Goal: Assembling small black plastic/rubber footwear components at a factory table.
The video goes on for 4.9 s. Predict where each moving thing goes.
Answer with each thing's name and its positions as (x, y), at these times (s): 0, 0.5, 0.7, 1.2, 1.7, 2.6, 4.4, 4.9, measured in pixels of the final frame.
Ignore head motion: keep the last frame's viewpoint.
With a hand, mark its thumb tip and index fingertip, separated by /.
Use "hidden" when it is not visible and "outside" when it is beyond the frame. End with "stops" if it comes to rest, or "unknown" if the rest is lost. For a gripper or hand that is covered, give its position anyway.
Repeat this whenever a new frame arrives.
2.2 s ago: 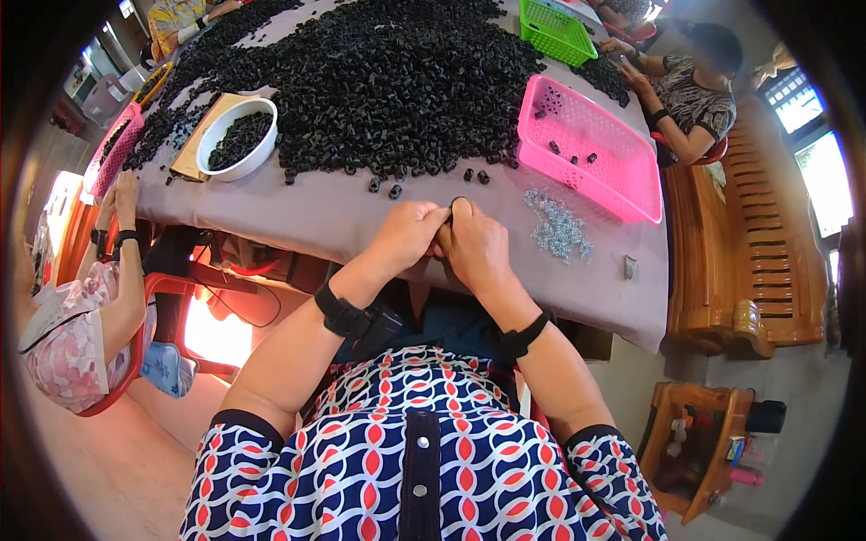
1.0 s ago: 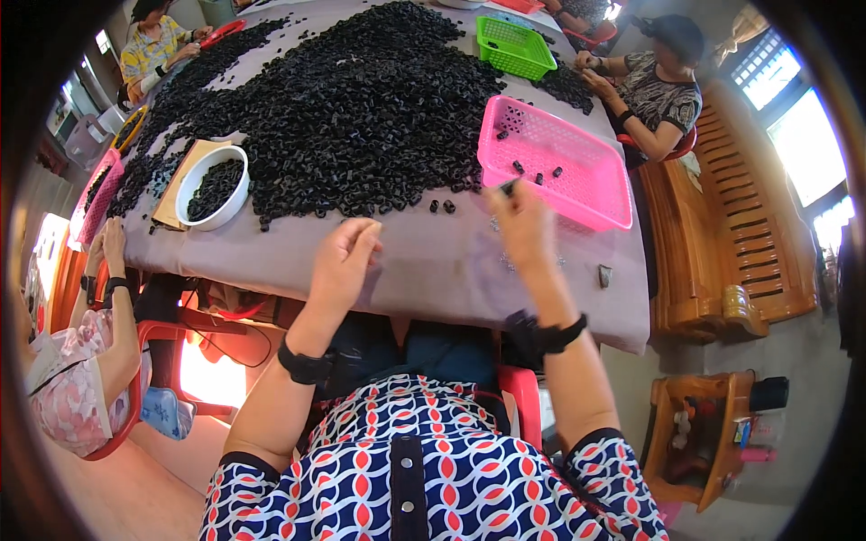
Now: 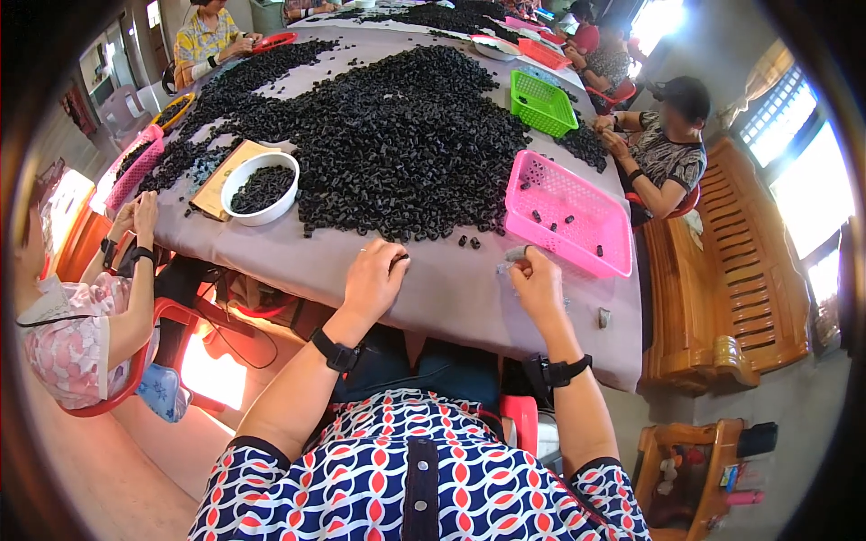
small black plastic component: (403, 257) (410, 259) (421, 263) (447, 279) (447, 282) (451, 282) (429, 273) (429, 272)
left hand: (406, 264)/(403, 256) (411, 265)/(410, 254) (416, 270)/(422, 258) (441, 284)/(448, 277) (445, 288)/(450, 276) (447, 278)/(442, 288) (427, 269)/(437, 271) (424, 269)/(432, 268)
right hand: (517, 269)/(518, 263) (488, 279)/(483, 271) (471, 277)/(466, 263) (457, 267)/(457, 249) (456, 271)/(455, 254) (453, 278)/(451, 257) (440, 275)/(439, 262) (439, 273)/(434, 261)

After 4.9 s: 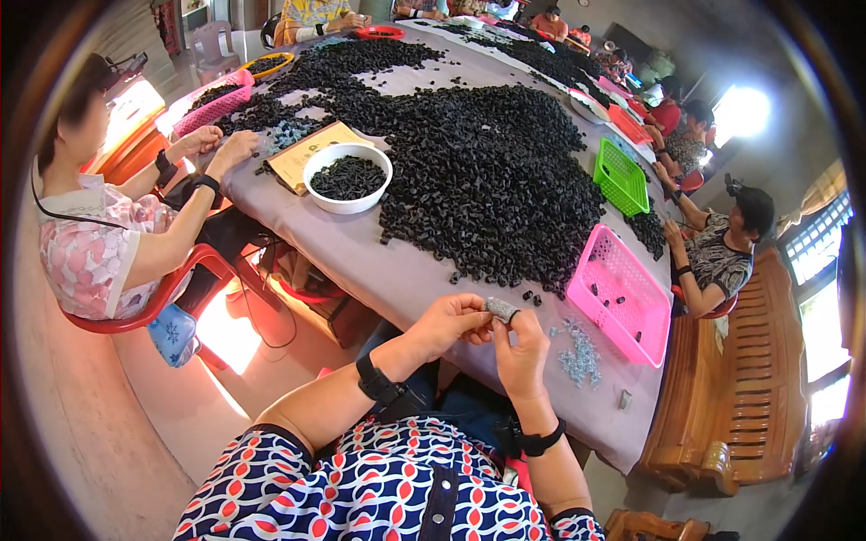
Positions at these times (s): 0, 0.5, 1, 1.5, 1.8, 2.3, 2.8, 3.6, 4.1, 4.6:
small black plastic component: (491, 316) (484, 317) (481, 323) (517, 303) (511, 278) hidden hidden hidden hidden hidden
right hand: (501, 321)/(501, 308) (494, 326)/(494, 316) (492, 332)/(493, 320) (514, 309)/(516, 298) (521, 285)/(517, 272) (526, 281)/(527, 273) (514, 277)/(515, 267) (449, 171)/(450, 146) (525, 255)/(523, 243) (512, 291)/(509, 277)

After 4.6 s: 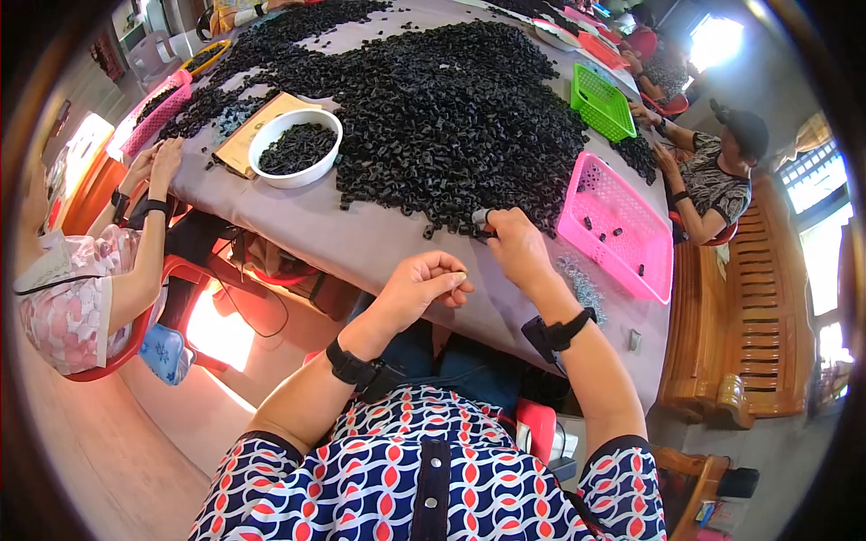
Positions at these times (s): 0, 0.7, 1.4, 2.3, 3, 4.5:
small black plastic component: (487, 234) (472, 268) (475, 258) (483, 257) (490, 274) (501, 284)
left hand: (460, 275)/(465, 274) (468, 276)/(473, 271) (471, 254)/(478, 259) (480, 247)/(491, 256) (488, 266)/(496, 282) (493, 274)/(501, 285)
right hand: (497, 235)/(491, 221) (487, 265)/(489, 257) (482, 270)/(485, 250) (476, 264)/(494, 256) (478, 280)/(498, 272) (487, 288)/(509, 286)

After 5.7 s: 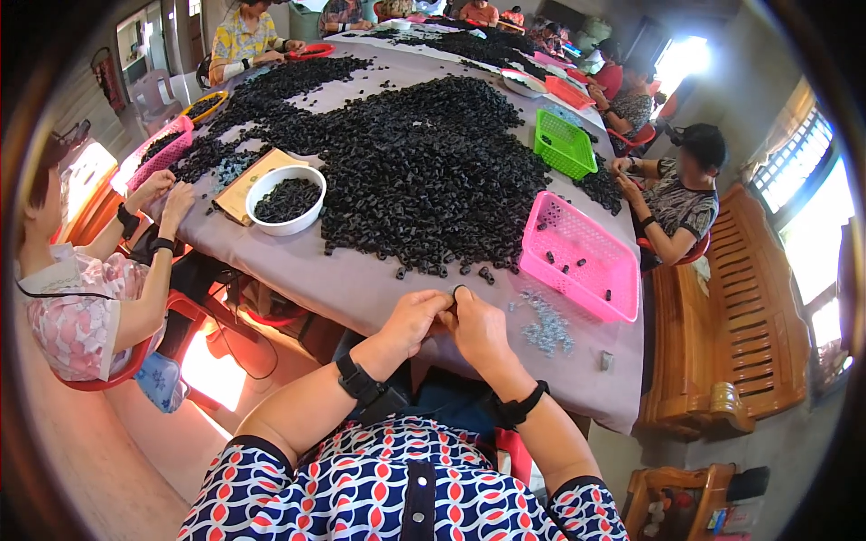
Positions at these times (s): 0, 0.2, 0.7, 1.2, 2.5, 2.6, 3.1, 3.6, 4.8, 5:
small black plastic component: (452, 304) (456, 308) (451, 305) (455, 309) (453, 316) (458, 320) (458, 317) (457, 321) (579, 263) (579, 265)
left hand: (448, 296)/(457, 302) (455, 301)/(463, 312) (448, 297)/(457, 305) (455, 301)/(460, 321) (452, 309)/(458, 322) (455, 313)/(460, 327) (454, 310)/(461, 323) (455, 309)/(462, 327) stops
right hand: (445, 311)/(461, 306) (451, 314)/(463, 308) (445, 312)/(460, 304) (447, 316)/(462, 311) (451, 321)/(462, 319) (456, 322)/(466, 319) (453, 322)/(467, 320) (450, 325)/(464, 324) (569, 266)/(578, 270) (581, 270)/(589, 275)

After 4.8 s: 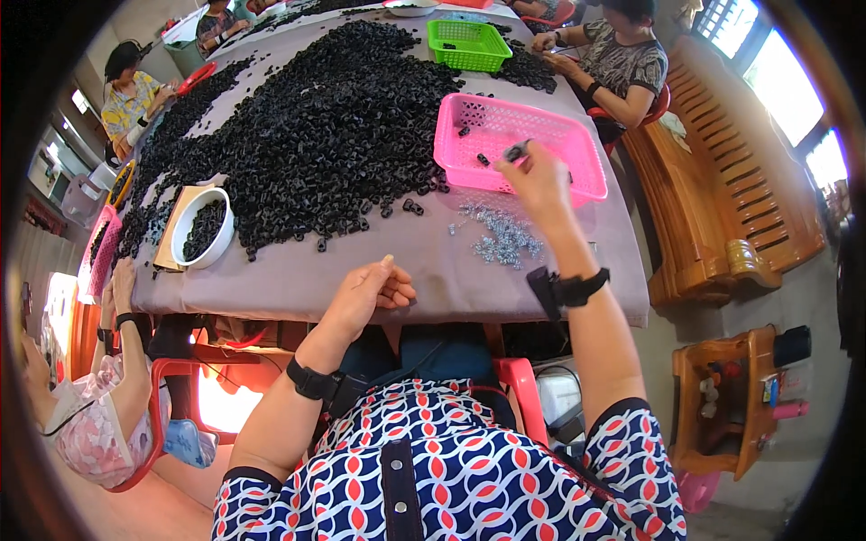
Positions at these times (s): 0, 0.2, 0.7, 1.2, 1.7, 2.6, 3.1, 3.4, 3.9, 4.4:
small black plastic component: hidden hidden hidden (394, 210) (401, 254) (414, 263) (412, 297) (402, 299) (391, 297) (392, 293)
left hand: (386, 257)/(407, 282) (388, 258)/(405, 280) (391, 231)/(398, 228) (390, 218)/(390, 211) (399, 260)/(402, 253) (414, 267)/(418, 258) (407, 298)/(414, 290) (399, 305)/(408, 298) (389, 304)/(398, 294) (391, 300)/(399, 292)
right hand: (500, 163)/(515, 164) (519, 163)/(533, 164) (454, 232)/(459, 223) (475, 219)/(472, 213) (472, 218)/(466, 210) (433, 250)/(436, 243) (420, 285)/(408, 265) (408, 294)/(402, 282) (392, 290)/(384, 280) (387, 289)/(379, 279)

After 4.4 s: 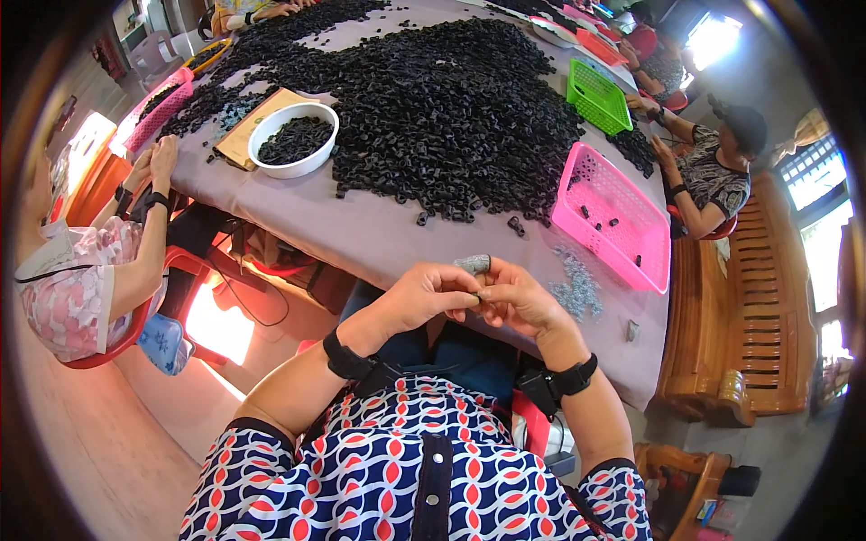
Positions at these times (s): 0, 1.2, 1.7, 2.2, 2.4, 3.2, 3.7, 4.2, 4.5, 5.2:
small black plastic component: (478, 296) (472, 284) (465, 268) (458, 263) (457, 264) (459, 264) (471, 272) (482, 274) (488, 266) hidden
tiny silver metal clip: hidden hidden hidden hidden hidden (492, 247) (484, 270) (487, 272) hidden hidden
left hand: (474, 302)/(482, 298) (466, 284)/(473, 280) (462, 272)/(470, 261) (454, 268)/(466, 255) (454, 269)/(463, 256) (455, 268)/(469, 251) (467, 277)/(475, 268) (478, 281)/(483, 277) (482, 272)/(489, 272) (476, 251)/(482, 253)
right hand: (478, 292)/(469, 278) (478, 277)/(466, 259) (498, 223)/(500, 211) (517, 225)/(518, 217) (509, 223)/(511, 214) (499, 245)/(500, 237) (495, 270)/(492, 244) (495, 269)/(498, 259) (500, 271)/(505, 267) (470, 269)/(486, 256)

